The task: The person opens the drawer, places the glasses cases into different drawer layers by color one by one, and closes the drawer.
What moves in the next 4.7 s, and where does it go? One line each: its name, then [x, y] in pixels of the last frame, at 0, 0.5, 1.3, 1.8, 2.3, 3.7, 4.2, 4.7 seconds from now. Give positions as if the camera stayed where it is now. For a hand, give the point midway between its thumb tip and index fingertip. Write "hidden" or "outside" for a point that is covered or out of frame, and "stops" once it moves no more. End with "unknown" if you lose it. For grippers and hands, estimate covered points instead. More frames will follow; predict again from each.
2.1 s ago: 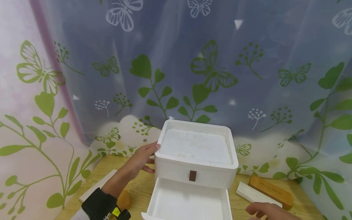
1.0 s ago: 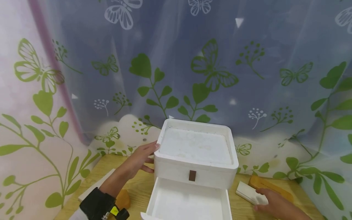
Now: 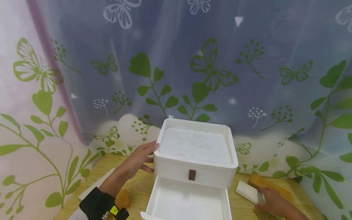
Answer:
white glasses case: [257, 197] [257, 197] [255, 199] [255, 199] [256, 199] [263, 197] [267, 198] [265, 200]
right hand: [252, 194] [252, 194] [251, 199] [251, 199] [253, 199] [261, 197] [266, 196] [264, 194]

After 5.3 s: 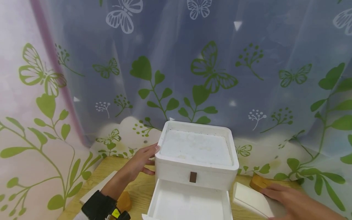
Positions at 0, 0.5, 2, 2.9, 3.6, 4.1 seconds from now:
white glasses case: [258, 202] [248, 201] [203, 199] [195, 207] [193, 205] [191, 202]
right hand: [258, 197] [246, 197] [201, 198] [199, 205] [197, 204] [196, 201]

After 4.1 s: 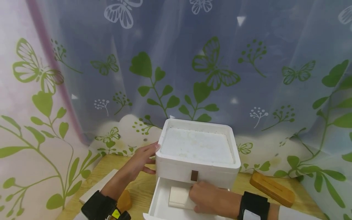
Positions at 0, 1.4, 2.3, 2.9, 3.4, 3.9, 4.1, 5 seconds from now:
left hand: [161, 142] [162, 142] [162, 142] [162, 142] [161, 142] [162, 142] [160, 142] [139, 156]
right hand: [197, 199] [196, 200] [222, 149] [233, 151] [231, 155] stops

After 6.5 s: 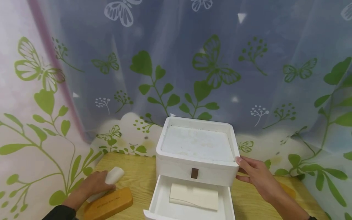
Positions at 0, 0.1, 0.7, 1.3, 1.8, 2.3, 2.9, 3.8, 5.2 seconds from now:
white glasses case: [105, 185] [104, 184] [105, 184] [106, 184] [106, 182] [113, 180] [118, 179] [124, 178] [144, 183]
left hand: [116, 176] [116, 177] [114, 178] [113, 179] [115, 175] [121, 173] [127, 172] [134, 173] [152, 179]

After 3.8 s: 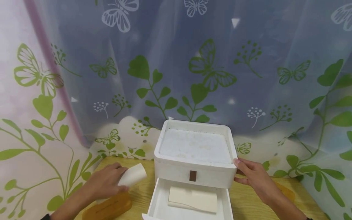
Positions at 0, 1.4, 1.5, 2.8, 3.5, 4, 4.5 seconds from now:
white glasses case: [122, 182] [141, 186] [143, 186] [180, 194] [190, 205] [190, 210] [189, 213]
left hand: [132, 176] [150, 182] [152, 182] [186, 192] [194, 202] [190, 210] [188, 210]

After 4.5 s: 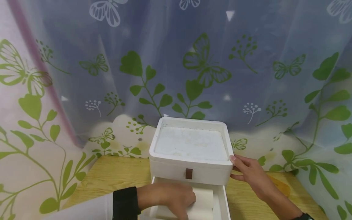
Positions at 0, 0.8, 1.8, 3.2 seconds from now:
left hand: [184, 209] [184, 207] [186, 206] [187, 202]

